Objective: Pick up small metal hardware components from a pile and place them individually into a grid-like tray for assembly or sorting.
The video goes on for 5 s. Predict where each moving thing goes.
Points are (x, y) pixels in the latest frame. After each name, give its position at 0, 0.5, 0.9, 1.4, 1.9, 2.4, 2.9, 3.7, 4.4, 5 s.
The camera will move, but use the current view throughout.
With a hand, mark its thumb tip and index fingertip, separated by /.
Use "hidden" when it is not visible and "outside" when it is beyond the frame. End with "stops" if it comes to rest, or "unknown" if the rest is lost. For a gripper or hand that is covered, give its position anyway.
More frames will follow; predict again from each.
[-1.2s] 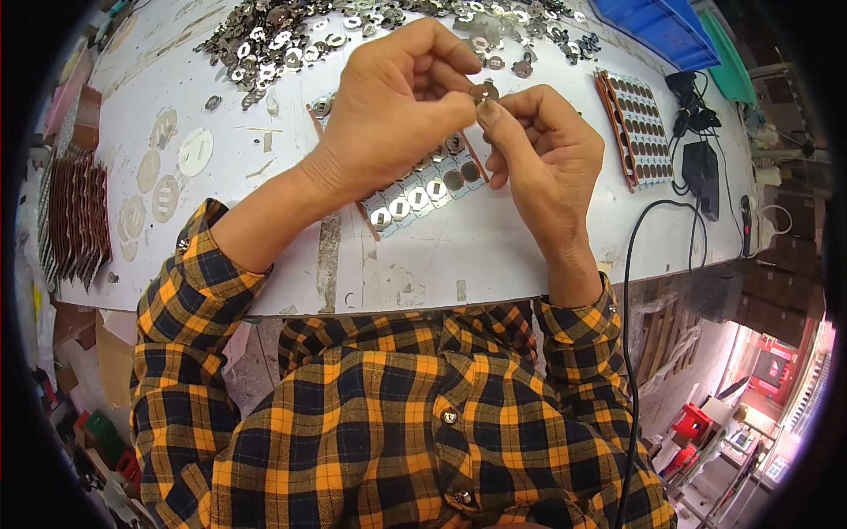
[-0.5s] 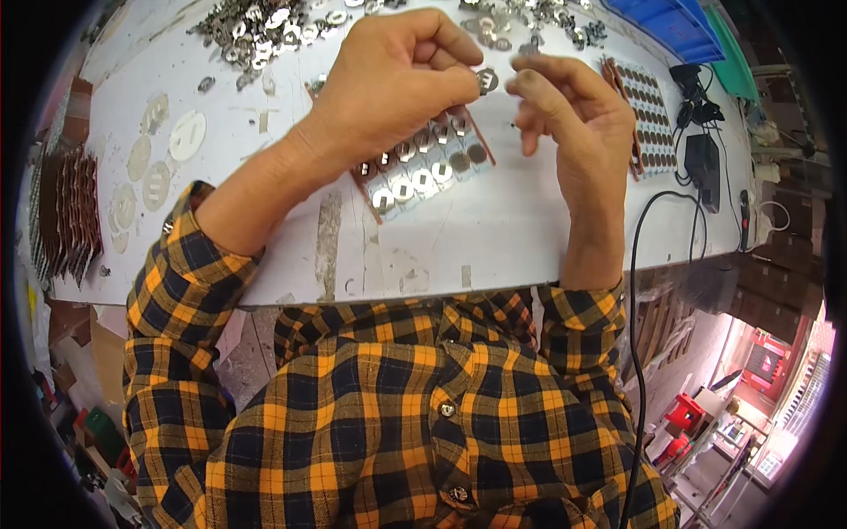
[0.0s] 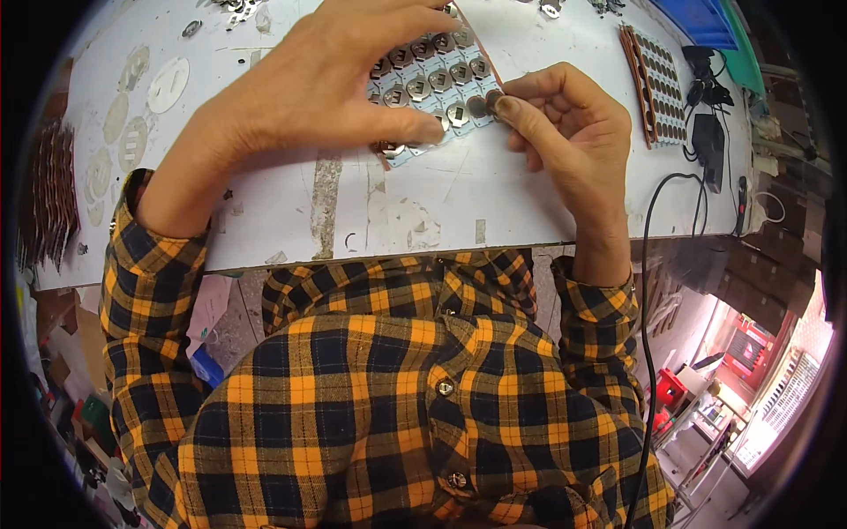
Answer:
small round metal disc: (500, 103) (479, 113) (475, 118) (473, 121) (473, 121) (473, 121) (473, 121) (473, 121) (348, 178) hidden
small round metal disc: (549, 9) (549, 9) (549, 9) (549, 9) (521, 21) (498, 97) (522, 95) (494, 122) (369, 189) hidden
grid tray with silver discs: (416, 82) (416, 82) (416, 82) (416, 82) (416, 82) (416, 82) (416, 82) (416, 82) (351, 106) (286, 98)
grid tray with empty dark circles: (658, 86) (658, 86) (658, 86) (658, 86) (658, 86) (658, 86) (658, 86) (658, 86) (658, 86) (632, 64)
left hand: (434, 127)/(449, 22) (446, 138)/(453, 24) (428, 133)/(456, 33) (423, 129)/(453, 33) (422, 142)/(454, 40) (474, 104)/(497, 68) (463, 120)/(485, 18) (446, 147)/(442, 30) (311, 185)/(333, 72) (302, 150)/(216, 53)
right hand: (501, 101)/(504, 91) (487, 117)/(487, 105) (485, 122)/(485, 114) (503, 72)/(496, 60) (525, 21)/(526, 29) (514, 98)/(496, 89) (522, 97)/(512, 76) (502, 124)/(499, 112) (630, 101)/(644, 89) (608, 82)/(653, 73)

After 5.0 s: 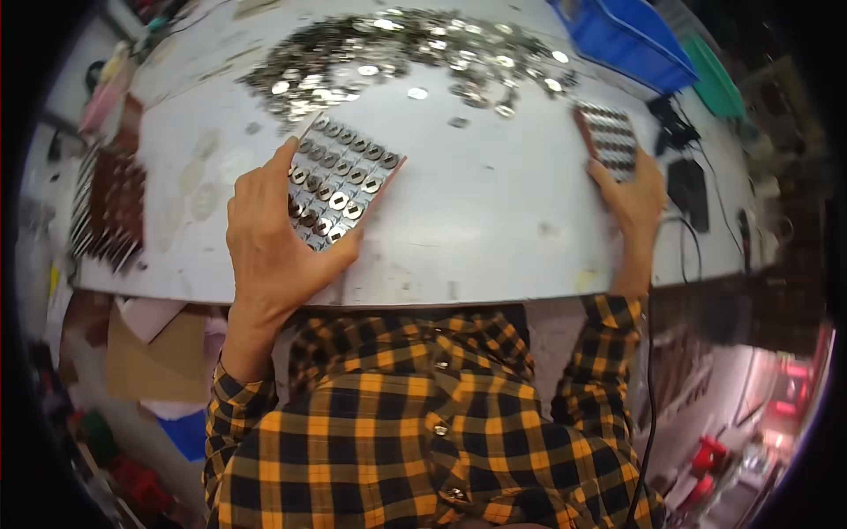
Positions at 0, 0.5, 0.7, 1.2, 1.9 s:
grid tray with silver discs: (331, 185) (106, 138) (115, 122) (121, 120) (132, 96)
grid tray with empty dark circles: (610, 142) (514, 185) (428, 209) (412, 204) (379, 210)
left hand: (340, 225)/(287, 145) (104, 156)/(75, 170) (114, 142)/(94, 156) (138, 117)/(111, 103) (410, 40)/(400, 22)
right hand: (593, 164)/(634, 144) (520, 213)/(559, 153) (432, 259)/(477, 188) (418, 257)/(463, 190) (399, 270)/(423, 210)

